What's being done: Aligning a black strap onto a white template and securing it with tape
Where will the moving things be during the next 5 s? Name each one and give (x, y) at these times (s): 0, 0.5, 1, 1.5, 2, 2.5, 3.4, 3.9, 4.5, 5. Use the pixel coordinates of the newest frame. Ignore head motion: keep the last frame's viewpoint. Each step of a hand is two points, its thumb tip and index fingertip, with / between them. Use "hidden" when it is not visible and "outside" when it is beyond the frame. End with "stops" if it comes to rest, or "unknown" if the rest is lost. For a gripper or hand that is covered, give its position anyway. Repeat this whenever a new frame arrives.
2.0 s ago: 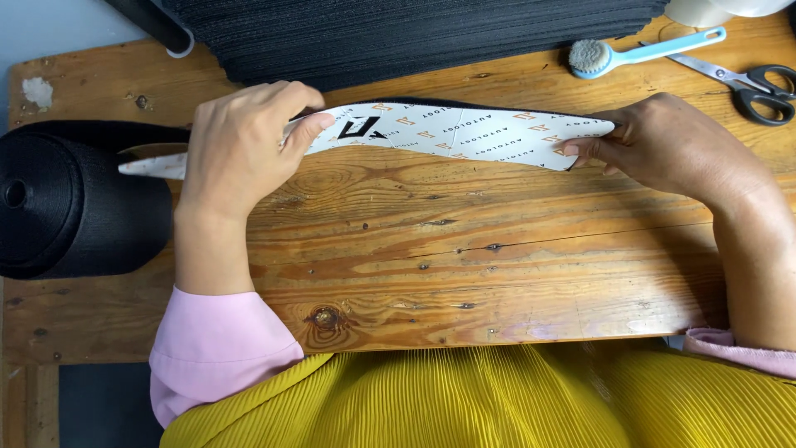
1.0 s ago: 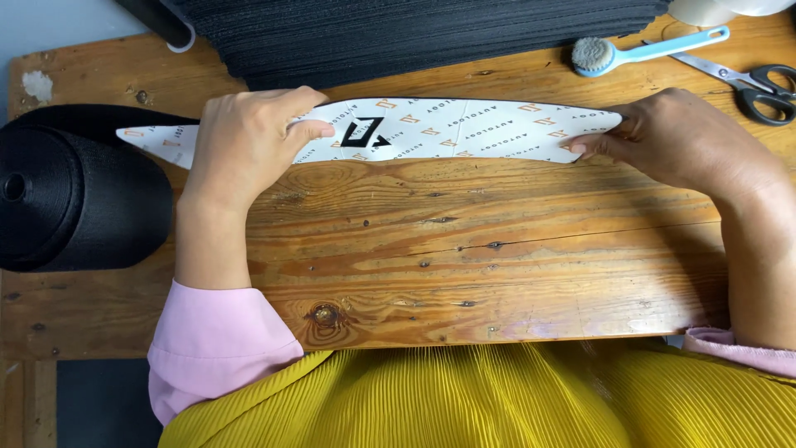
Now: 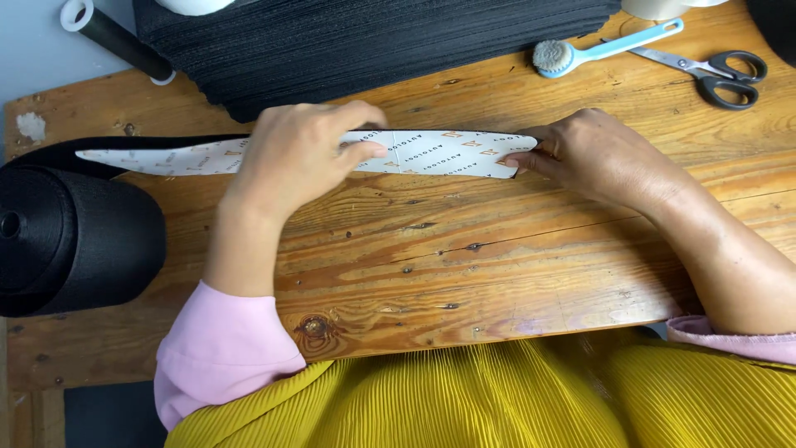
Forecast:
white printed template: (361, 152) (373, 153) (370, 154) (366, 156) (375, 158) (372, 158) (375, 158) (381, 155) (281, 158) (371, 133)
left hand: (380, 147)/(376, 123) (394, 137)/(392, 120) (394, 138)/(391, 120) (393, 139)/(389, 125) (395, 142)/(388, 126) (395, 143)/(387, 122) (396, 144)/(383, 131) (397, 141)/(381, 133) (413, 142)/(386, 142) (347, 127)/(332, 119)
right hand: (510, 159)/(552, 165) (543, 169)/(524, 171) (537, 157)/(521, 167) (530, 172)/(523, 169) (515, 165)/(534, 165) (517, 160)/(520, 162) (515, 164)/(530, 167) (522, 158)/(519, 159) (509, 144)/(507, 134) (561, 120)/(558, 103)

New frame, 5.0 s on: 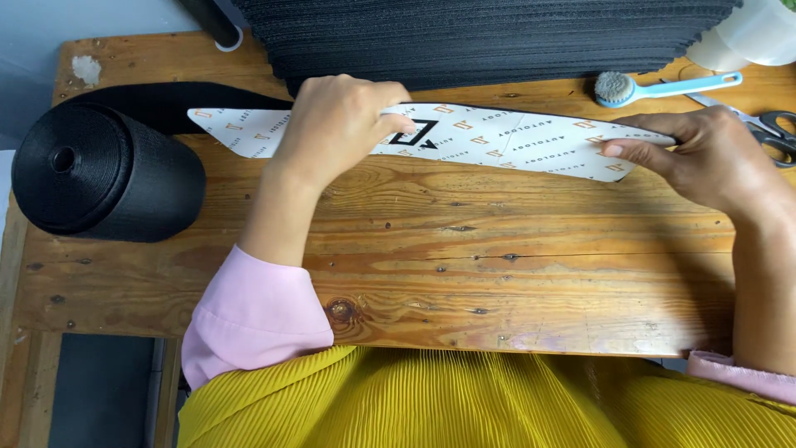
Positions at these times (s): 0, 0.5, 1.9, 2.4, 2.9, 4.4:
white printed template: (429, 132) (457, 141) (527, 178) (528, 180) (544, 168) (549, 192)
left hand: (411, 122)/(397, 112) (293, 119)/(279, 111) (305, 138)/(304, 123) (308, 142)/(308, 130) (351, 124)/(350, 110) (358, 161)/(360, 145)
right hand: (615, 150)/(613, 134) (642, 150)/(637, 132) unknown

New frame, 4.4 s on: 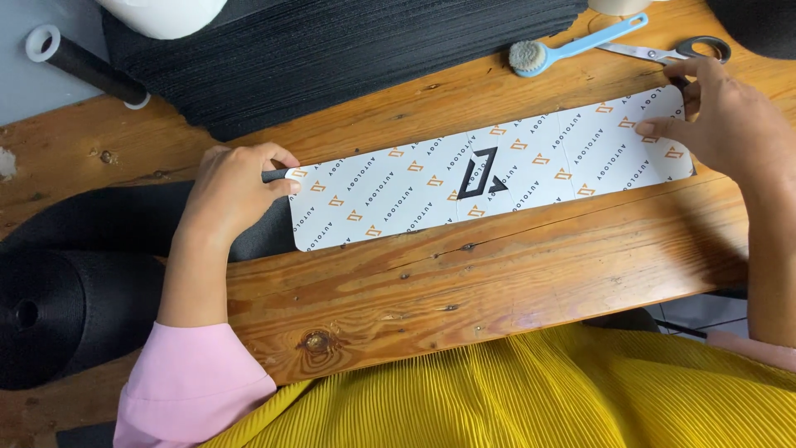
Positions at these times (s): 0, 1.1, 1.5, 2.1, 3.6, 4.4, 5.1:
white printed template: (491, 171) (484, 183) (485, 183) (480, 185) (461, 184) stops
clear tape roll with green core: hidden hidden hidden hidden (735, 46) (656, 185) (608, 194)
left hand: (295, 187)/(294, 170) (294, 199)/(282, 187) (290, 197)/(307, 188) (387, 199)/(401, 169) (542, 218)/(562, 167) (545, 217)/(558, 164) (492, 185)/(505, 125)
right hand: (641, 135)/(674, 80) (635, 145)/(689, 128) (642, 143)/(617, 121) (573, 208)/(573, 137) (739, 104)/(761, 70) (571, 185)/(560, 138) (507, 181)/(502, 124)

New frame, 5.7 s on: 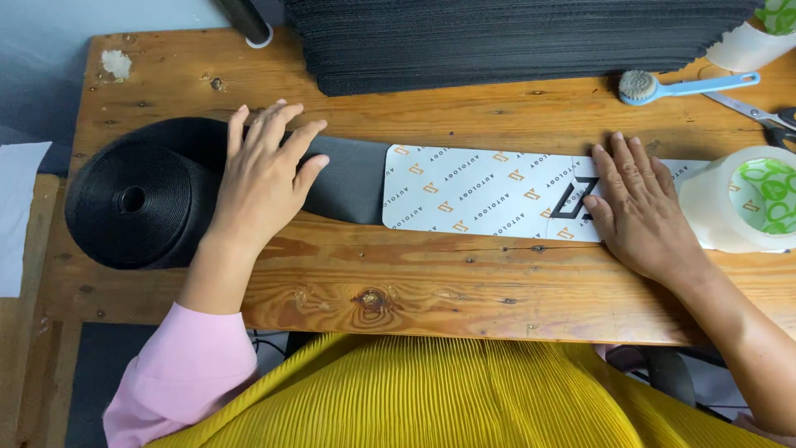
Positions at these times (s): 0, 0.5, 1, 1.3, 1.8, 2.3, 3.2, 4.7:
white printed template: (566, 195) (608, 215) (618, 214) (630, 205) (630, 205) (629, 196) (613, 184) (612, 185)
black strap roll: (139, 203) (139, 203) (139, 177) (125, 167) stops
left hand: (323, 157)/(320, 126) (237, 172)/(182, 128) (150, 232)/(158, 180) (120, 223)/(152, 181) (422, 170)/(426, 146) (439, 182)/(435, 152) (450, 177)/(424, 189) (448, 176)/(442, 168)
right hand: (591, 203)/(597, 148) (630, 219)/(635, 164) (645, 217)/(646, 161) (655, 212)/(657, 154) (663, 208)/(664, 153) (662, 198)/(660, 144) (654, 182)/(645, 130) (655, 182)/(649, 129)

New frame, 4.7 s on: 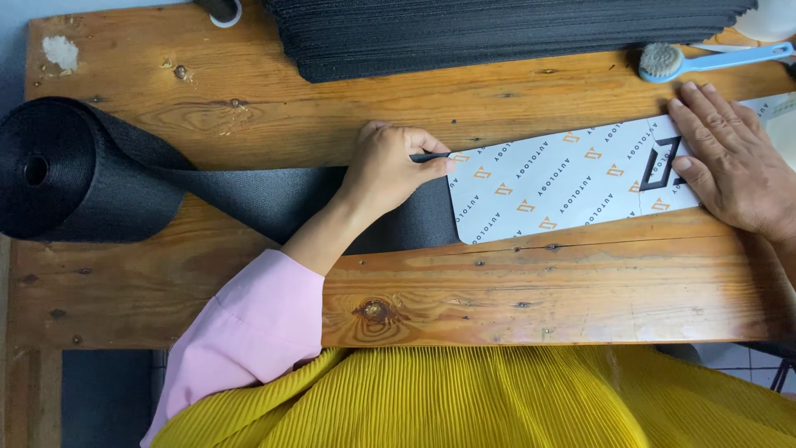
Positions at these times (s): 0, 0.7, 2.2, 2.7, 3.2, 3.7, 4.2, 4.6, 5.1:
left hand: (454, 166)/(446, 157) (450, 157)/(447, 162) (445, 151)/(446, 160) (455, 166)/(433, 175) (450, 165)/(451, 151) (451, 152)/(450, 158) stops
right hand: (679, 163)/(674, 104) (678, 162)/(676, 103) (483, 232)/(464, 177) stops

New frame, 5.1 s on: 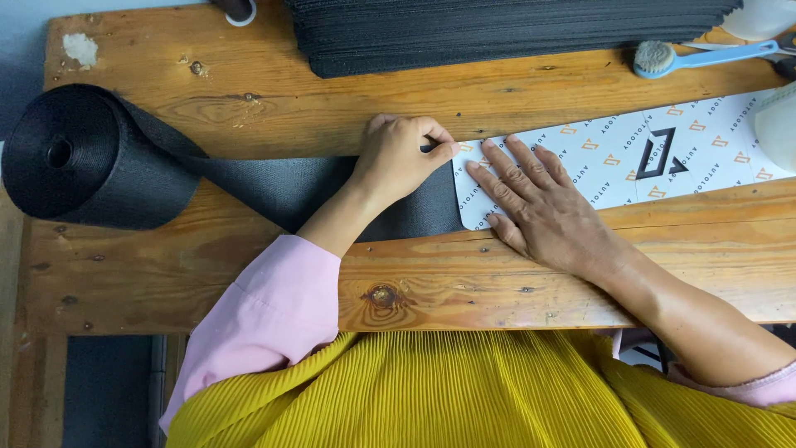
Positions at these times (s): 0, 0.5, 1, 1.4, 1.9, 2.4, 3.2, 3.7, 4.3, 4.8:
white printed template: (637, 154) (635, 155) (631, 152) (631, 151) (631, 151) (635, 152) (635, 153) (638, 154) (643, 154) (612, 154)
left hand: (457, 146)/(451, 149) (462, 148)/(449, 155) (462, 145)/(446, 162) (462, 146)/(456, 151) (459, 144)/(458, 147) (461, 147)/(447, 159) (460, 145)/(449, 154) (459, 153)/(451, 148) (465, 158)/(433, 163) (430, 154)/(415, 148)
right hand: (488, 217)/(471, 167) (488, 218)/(470, 165) (488, 217)/(470, 166) (489, 216)/(471, 164) (489, 216)/(473, 164) (490, 218)/(472, 166) (491, 217)/(476, 164) (491, 215)/(470, 170) (495, 221)/(480, 165) outside

